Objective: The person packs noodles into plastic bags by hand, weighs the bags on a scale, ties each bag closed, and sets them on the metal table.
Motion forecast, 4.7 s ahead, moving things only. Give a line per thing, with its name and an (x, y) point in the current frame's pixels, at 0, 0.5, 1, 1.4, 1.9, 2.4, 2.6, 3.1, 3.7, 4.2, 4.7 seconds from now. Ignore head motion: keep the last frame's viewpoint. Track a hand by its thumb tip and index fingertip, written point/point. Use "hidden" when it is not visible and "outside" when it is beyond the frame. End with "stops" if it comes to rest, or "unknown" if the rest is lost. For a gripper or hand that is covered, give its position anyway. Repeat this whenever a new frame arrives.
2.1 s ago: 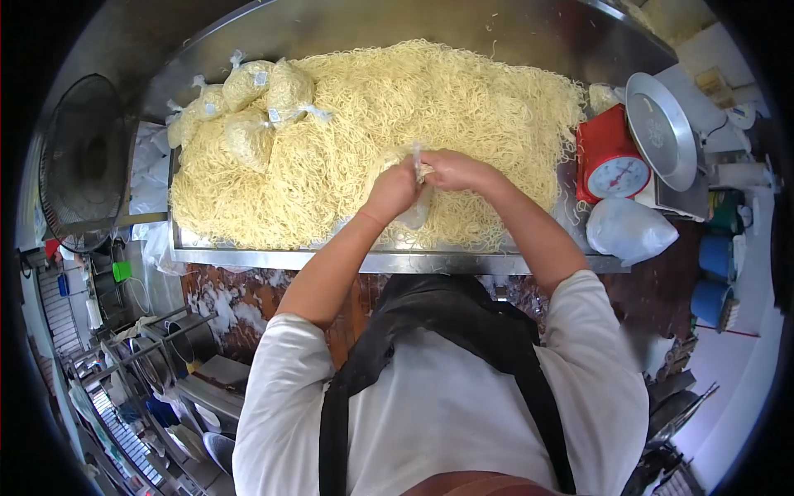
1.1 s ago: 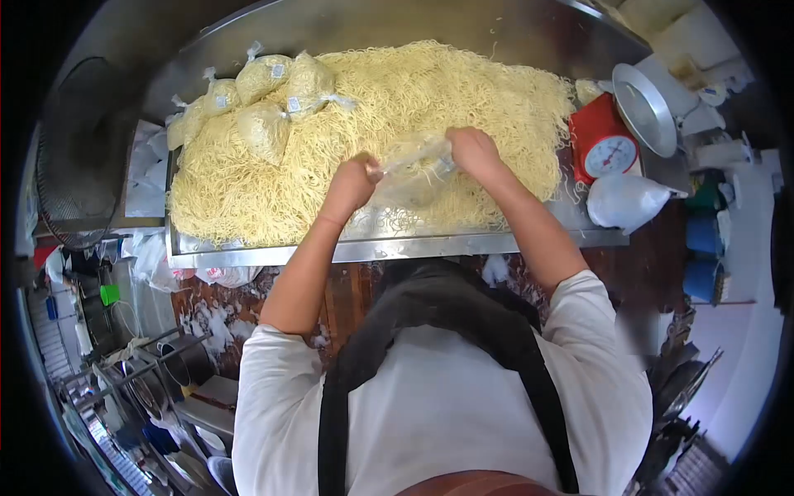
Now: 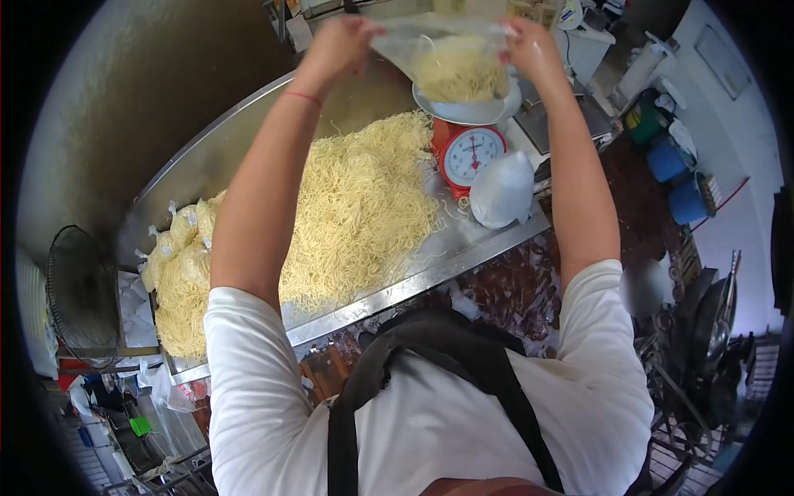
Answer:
clear plastic bag of noodles: (457, 67) (458, 85) (458, 92) (412, 132) (376, 267) (352, 264) (353, 251) (352, 242) (347, 273) (346, 263) (358, 259)
left hand: (376, 30)/(380, 36) (425, 28)/(422, 35) (441, 58)/(433, 63) (312, 129)/(336, 128) (296, 250)/(306, 252) (318, 260)/(319, 247) (323, 250)/(325, 243) (259, 247)/(276, 242) (306, 272)/(309, 274) (314, 287)/(314, 280) (321, 280)/(315, 270)
right hand: (511, 22)/(502, 14) (515, 48)/(546, 24) (506, 71)/(515, 66) (440, 96)/(437, 91) (359, 273)/(350, 236) (332, 278)/(327, 249) (330, 281)/(330, 257) (277, 267)/(271, 261) (310, 257)/(311, 257) (315, 280)/(304, 261) (330, 285)/(321, 271)

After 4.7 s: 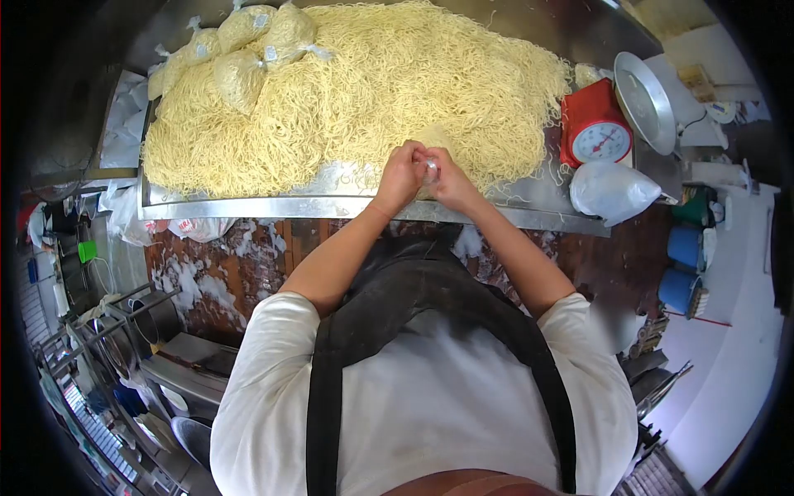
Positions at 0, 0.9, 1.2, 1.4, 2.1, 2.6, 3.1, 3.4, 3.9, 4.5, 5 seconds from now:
clear plastic bag of noodles: (431, 151) (430, 171) (353, 272) (326, 339) (529, 97) (563, 94) stops
tied bag of noodles: (289, 33) (289, 33) (289, 33) (289, 33) (289, 33) (286, 35) outside (540, 79) stops
tied bag of noodles: (239, 79) (239, 79) (239, 79) (239, 79) (239, 79) (239, 79) (239, 79) (239, 79) (288, 44) (502, 40) (502, 40)
tied bag of noodles: (247, 27) (247, 27) (247, 27) (247, 27) (247, 27) (247, 27) (247, 27) (247, 27) (247, 27) (255, 27) outside
left hand: (422, 165)/(422, 151) (417, 216)/(412, 212) (338, 336)/(340, 331) (304, 374)/(310, 370) (524, 98)/(515, 74) (326, 56)/(315, 62) outside (267, 53)/(268, 47) (290, 4)/(277, 10) (254, 2)/(250, 4) outside
right hand: (427, 175)/(426, 155) (431, 174)/(431, 174) (393, 207)/(392, 207) (363, 257)/(363, 252) (486, 221)/(486, 210) (509, 195)/(507, 187) (501, 175)/(500, 168) (481, 197)/(483, 189) (443, 211)/(449, 205) (451, 240)/(459, 235) (424, 190)/(432, 183)

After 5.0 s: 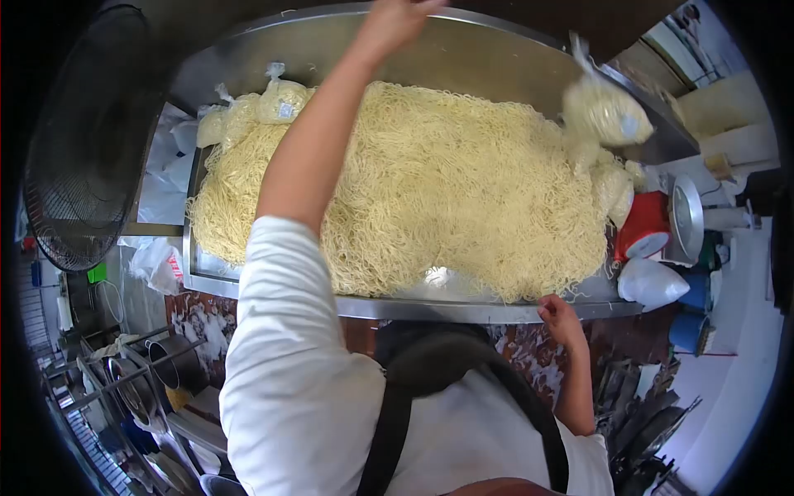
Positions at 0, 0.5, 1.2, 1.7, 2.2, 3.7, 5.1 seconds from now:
tied bag of noodles: (605, 112) (605, 206) (588, 250) (596, 243) (592, 250) hidden (615, 150)
tied bag of noodles: (284, 103) (295, 109) (606, 138) (637, 170) stops
tied bag of noodles: (242, 118) (242, 118) (242, 118) (242, 118) (242, 118) (332, 126) (605, 189)
tied bag of noodles: (213, 128) (213, 128) (213, 128) (213, 128) (213, 128) (213, 128) (605, 116)
left hand: outside (292, 76)/(285, 75) (616, 135)/(611, 105) (564, 240)/(558, 226) (600, 249)/(589, 226) (250, 84)/(253, 80) (591, 83)/(587, 99)
right hand: (540, 311)/(544, 304) (529, 315)/(533, 307) (563, 257)/(577, 260) (589, 264)/(590, 262) (606, 240)/(615, 240) (325, 130)/(325, 91) (592, 202)/(600, 185)

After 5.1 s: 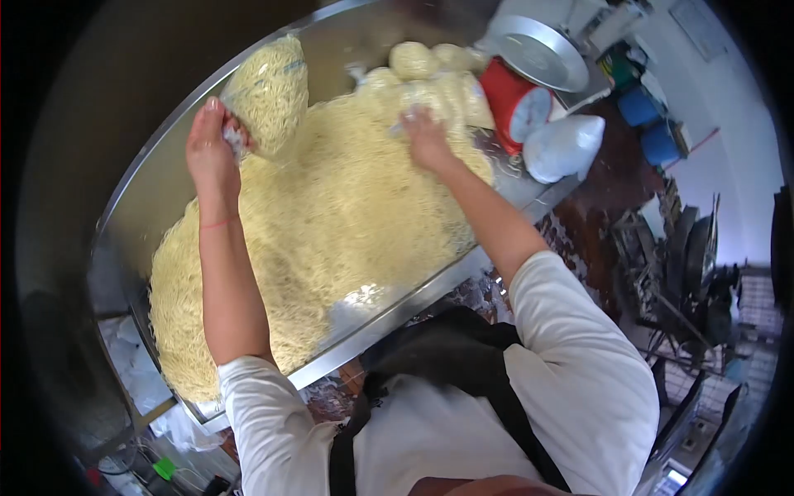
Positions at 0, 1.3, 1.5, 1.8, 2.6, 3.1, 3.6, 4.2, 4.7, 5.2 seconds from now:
tied bag of noodles: (424, 109) (416, 126) stops
tied bag of noodles: (267, 94) (455, 66) stops
clear plastic bag: hidden (593, 135) (593, 107) (448, 236) (349, 216) (333, 102) (352, 188) (362, 218) (352, 217) (349, 245)
handful of yellow noodles: hidden hidden hidden hidden (418, 157) (495, 85) (339, 183) (363, 215) (352, 217) (349, 245)
left hand: (215, 100)/(227, 113) (492, 177)/(488, 180) (470, 174)/(482, 187) (437, 214)/(438, 212) (294, 240)/(299, 226) (282, 98)/(275, 108) (370, 264)/(372, 257) (393, 254)/(391, 249) (395, 241)/(391, 239) (390, 252)/(387, 251)
right hand: (413, 136)/(408, 113) (622, 132)/(625, 133) (600, 143)/(588, 132) (455, 246)/(447, 238) (420, 170)/(416, 145) (523, 66)/(491, 26) (356, 211)/(343, 197) (375, 210)/(365, 188) (351, 225)/(346, 209) (363, 236)/(353, 218)

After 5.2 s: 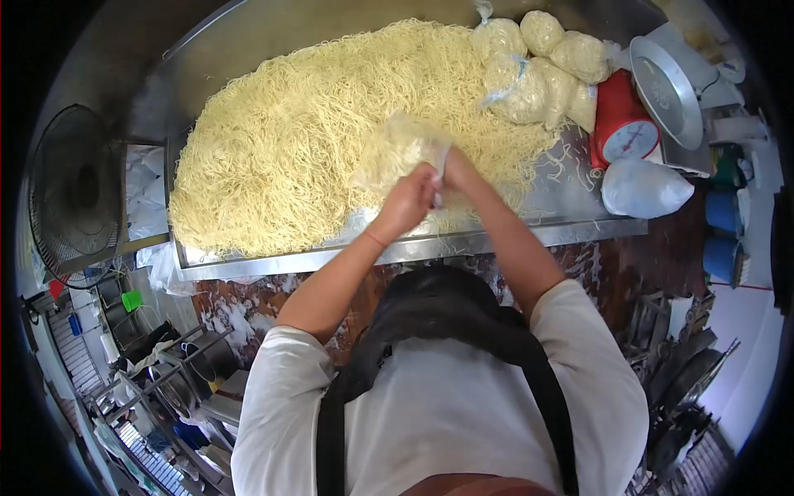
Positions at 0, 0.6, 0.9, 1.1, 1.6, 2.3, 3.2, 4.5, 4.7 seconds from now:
clear plastic bag: (399, 159) (403, 150) (385, 159) (345, 144) (259, 162) (249, 192) (206, 191) (226, 191) (233, 188)
handful of yellow noodles: (399, 159) (399, 159) (391, 159) (355, 138) (264, 161) (249, 201) (212, 189) (229, 200) (236, 198)
left hand: (435, 183)/(433, 182) (412, 167)/(426, 130) (395, 150)/(397, 131) (336, 136)/(342, 111) (252, 163)/(246, 145) (242, 164)/(234, 150) (205, 186)/(199, 163) (181, 174)/(197, 171) (188, 174)/(202, 168)
right hand: (418, 157)/(416, 137) (436, 173)/(418, 149) (415, 168)/(427, 126) (390, 152)/(396, 117) (456, 124)/(459, 110) (266, 169)/(253, 151) (417, 90)/(419, 72) (225, 177)/(219, 165) (263, 162)/(248, 143)

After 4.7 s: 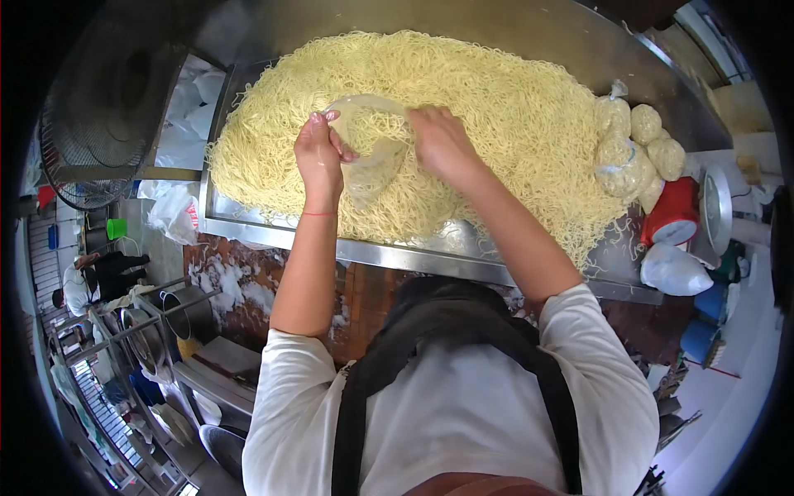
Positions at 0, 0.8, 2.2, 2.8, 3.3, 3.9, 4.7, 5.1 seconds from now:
clear plastic bag: (371, 155) (386, 154) (745, 250) (738, 245) (636, 271) (599, 260) (614, 238) (613, 245)
handful of yellow noodles: (371, 167) (383, 168) (745, 250) (737, 244) (633, 273) (596, 267) (607, 250) (613, 240)
left hand: (325, 112)/(342, 114) (364, 103)/(377, 105) (758, 221)/(754, 208) (746, 227)/(744, 224) (640, 244)/(635, 250) (603, 248)/(600, 238) (606, 198)/(610, 209) (613, 263)/(611, 271)
right hand: (411, 141)/(404, 112) (443, 125)/(453, 84) (759, 270)/(762, 267) (739, 261)/(740, 257) (657, 277)/(654, 269) (609, 260)/(618, 236) (634, 257)/(638, 249) (625, 273)/(620, 275)

